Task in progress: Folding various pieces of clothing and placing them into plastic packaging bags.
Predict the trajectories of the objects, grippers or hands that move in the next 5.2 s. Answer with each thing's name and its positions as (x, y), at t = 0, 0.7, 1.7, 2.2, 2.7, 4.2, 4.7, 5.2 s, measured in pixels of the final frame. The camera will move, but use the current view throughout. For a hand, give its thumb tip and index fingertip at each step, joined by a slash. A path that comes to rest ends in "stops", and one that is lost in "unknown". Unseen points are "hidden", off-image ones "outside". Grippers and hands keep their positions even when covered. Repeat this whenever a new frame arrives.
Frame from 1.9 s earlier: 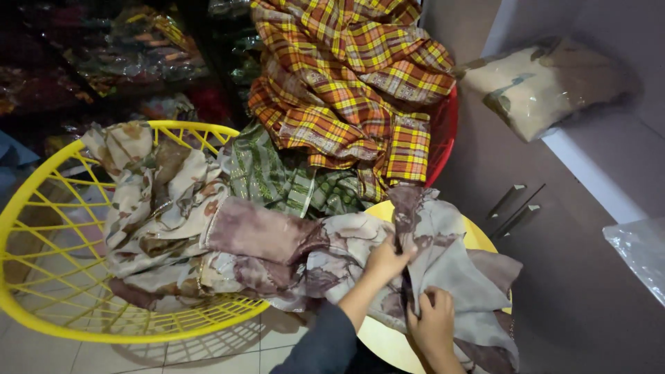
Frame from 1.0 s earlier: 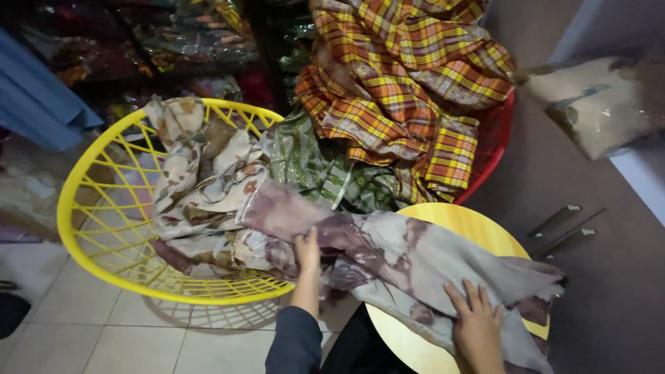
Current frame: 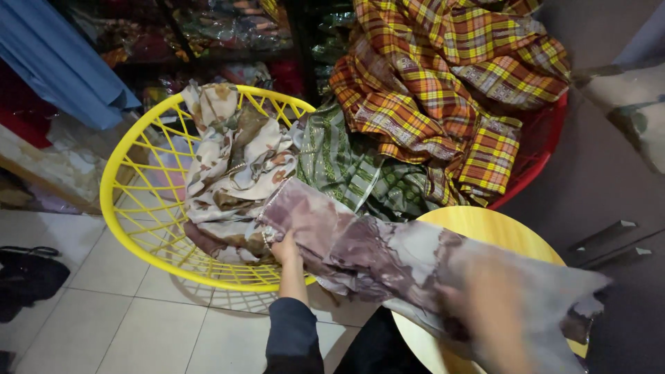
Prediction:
grey and mauve patterned garment: (431, 268) (452, 279) (475, 290) (449, 267) (468, 277) (462, 292) (461, 285) (454, 282)
left hand: (293, 228)/(284, 229) (321, 236)/(319, 232) (367, 255)/(372, 242) (335, 271)/(349, 271) (430, 298)/(440, 284) (430, 218)/(419, 207) (428, 211)/(415, 204) (405, 212)/(401, 200)
right hand: (446, 299)/(472, 264) (404, 302)/(398, 276) (393, 307)/(421, 267) (418, 309)/(418, 270) (451, 337)/(450, 325) (532, 262)/(537, 265) (516, 256)/(552, 248) (505, 249)/(520, 247)

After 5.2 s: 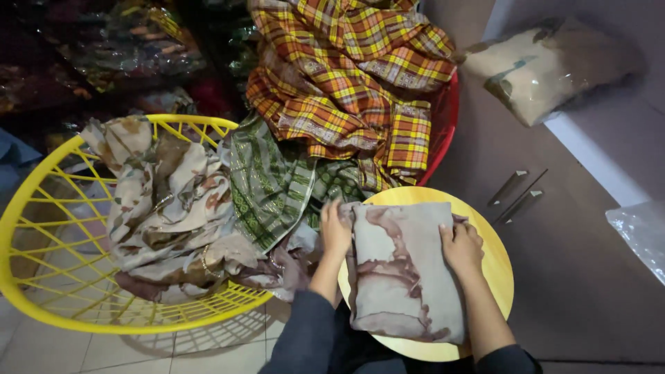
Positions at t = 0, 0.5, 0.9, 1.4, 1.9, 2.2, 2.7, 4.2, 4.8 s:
grey and mauve patterned garment: (406, 270) (410, 265) (406, 268) (407, 265) (430, 251) (436, 216) (423, 255) (423, 264) (448, 257)
left hand: (346, 215)/(339, 204) (373, 195)/(380, 197) (354, 210)/(352, 213) (373, 214)/(341, 192) (376, 260)/(377, 242) (378, 214)/(382, 204) (367, 288)/(383, 287) (386, 282)/(370, 250) (451, 312)/(456, 272)
right hand: (441, 226)/(454, 220) (448, 228)/(452, 230) (435, 226)/(447, 206) (441, 235)/(442, 231) (489, 263)/(491, 246) (495, 226)/(491, 217) (466, 289)/(462, 285) (456, 312)/(449, 288) (661, 262)/outside

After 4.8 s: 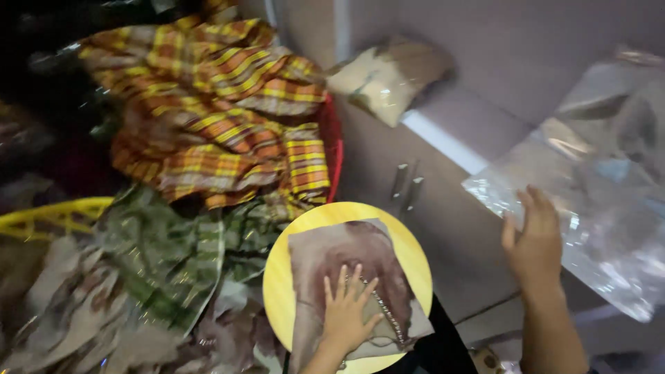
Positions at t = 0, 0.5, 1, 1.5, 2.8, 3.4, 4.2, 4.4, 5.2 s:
clear plastic packaging bag: (587, 182) (587, 182) (587, 182) (587, 182) (631, 173) (653, 172) (657, 181) (506, 206) (321, 262)
left hand: (382, 318)/(375, 278) (380, 313)/(375, 274) (537, 242)/(550, 221) (545, 229)/(559, 204) (561, 235)/(557, 197) (553, 234)/(551, 195) (514, 209)/(515, 149) (373, 185)/(427, 160) (284, 273)/(270, 257)
right hand: (503, 217)/(514, 196) (582, 216)/(582, 209) (561, 226)/(567, 218) (548, 229)/(552, 219) (565, 220)/(569, 222) outside outside/(651, 218) (557, 233)/(531, 225) (360, 287)/(357, 270)

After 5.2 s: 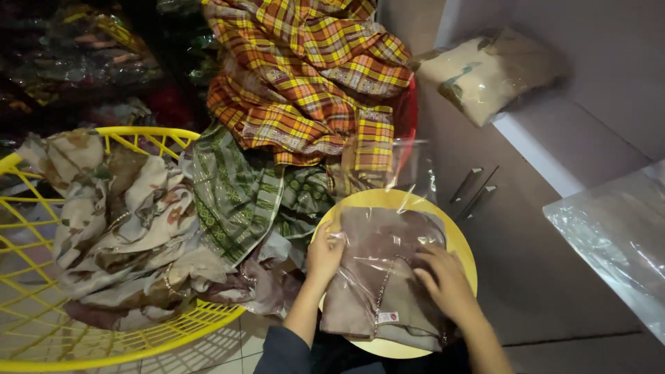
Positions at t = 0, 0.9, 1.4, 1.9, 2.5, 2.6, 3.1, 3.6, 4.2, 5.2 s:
grey and mauve patterned garment: (387, 275) (393, 281) (398, 290) (491, 289) (415, 272) (407, 280) (399, 279) (417, 277) (459, 288) (443, 288)
clear plastic packaging bag: (384, 239) (380, 257) (376, 257) (370, 248) (378, 248) (383, 247) (395, 249) (395, 249) (384, 257) (369, 241)
left hand: (341, 240)/(331, 222) (346, 248)/(337, 232) (366, 260)/(350, 236) (339, 268)/(335, 233) (348, 248)/(361, 240) (345, 251)/(366, 255) (381, 286)/(352, 246) (416, 340)/(419, 315) (374, 325)/(366, 294) (388, 290)/(383, 264)
right hand: (416, 274)/(417, 257) (430, 292)/(446, 259) (422, 308)/(440, 282) (555, 320)/(543, 302) (457, 287)/(444, 281) (441, 289)/(436, 271) (417, 302)/(419, 270) (407, 289)/(422, 275) (461, 299)/(465, 282) (444, 300)/(456, 275)

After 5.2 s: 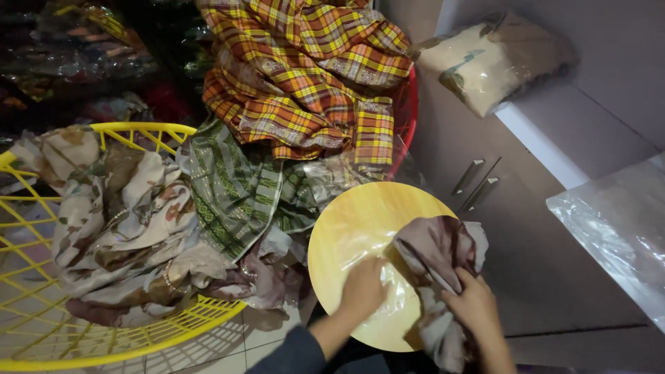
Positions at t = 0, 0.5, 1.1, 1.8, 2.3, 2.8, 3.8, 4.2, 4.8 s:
grey and mauve patterned garment: (444, 280) (478, 280) (496, 289) (424, 305) (447, 280) (426, 265) (422, 252) (405, 258) (405, 260)
clear plastic packaging bag: (369, 234) (380, 224) (391, 227) (398, 228) (439, 228) (428, 241) (426, 252) (407, 260) (405, 267)
left hand: (388, 283)/(384, 257) (380, 276)/(378, 271) (382, 262)/(374, 260) (388, 236)/(395, 231) (395, 276)/(411, 263) (384, 286)/(376, 264) (372, 267)/(407, 278) (346, 258)/(370, 263) (355, 257)/(354, 253)
right hand: (444, 292)/(457, 268) (476, 290)/(482, 274) (497, 308)/(502, 295) (440, 319)/(430, 309) (451, 299)/(446, 284) (426, 284)/(431, 260) (419, 260)/(431, 233) (423, 258)/(435, 232) (419, 268)/(445, 243)

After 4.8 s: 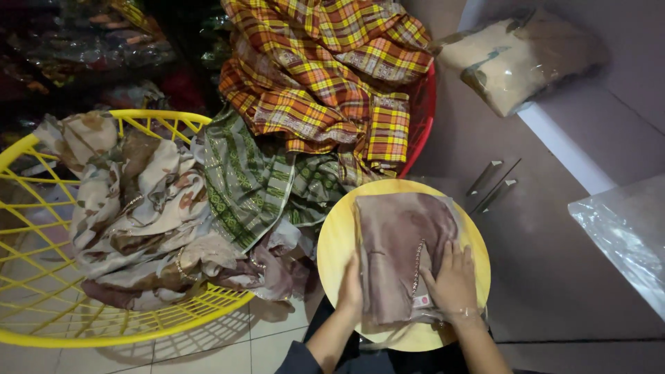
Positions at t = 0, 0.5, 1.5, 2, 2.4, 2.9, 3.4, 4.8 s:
grey and mauve patterned garment: (407, 258) (405, 262) (408, 238) (408, 238) (409, 241) (405, 237) (404, 234) (394, 248)
clear plastic packaging bag: (407, 265) (407, 265) (408, 251) (407, 253) (409, 256) (406, 256) (404, 249) (395, 253)
left hand: (358, 253)/(357, 250) (428, 247)/(431, 222) (371, 314)/(345, 279) (407, 289)/(400, 248) (404, 292)/(399, 253) (405, 224)/(393, 192) (402, 224)/(389, 194) (428, 253)/(415, 222)
right hand: (421, 267)/(449, 242) (420, 281)/(429, 251) (396, 290)/(382, 254) (411, 295)/(419, 266) (417, 345)/(413, 325) (421, 224)/(430, 200) (413, 226)/(425, 201) (449, 259)/(427, 246)

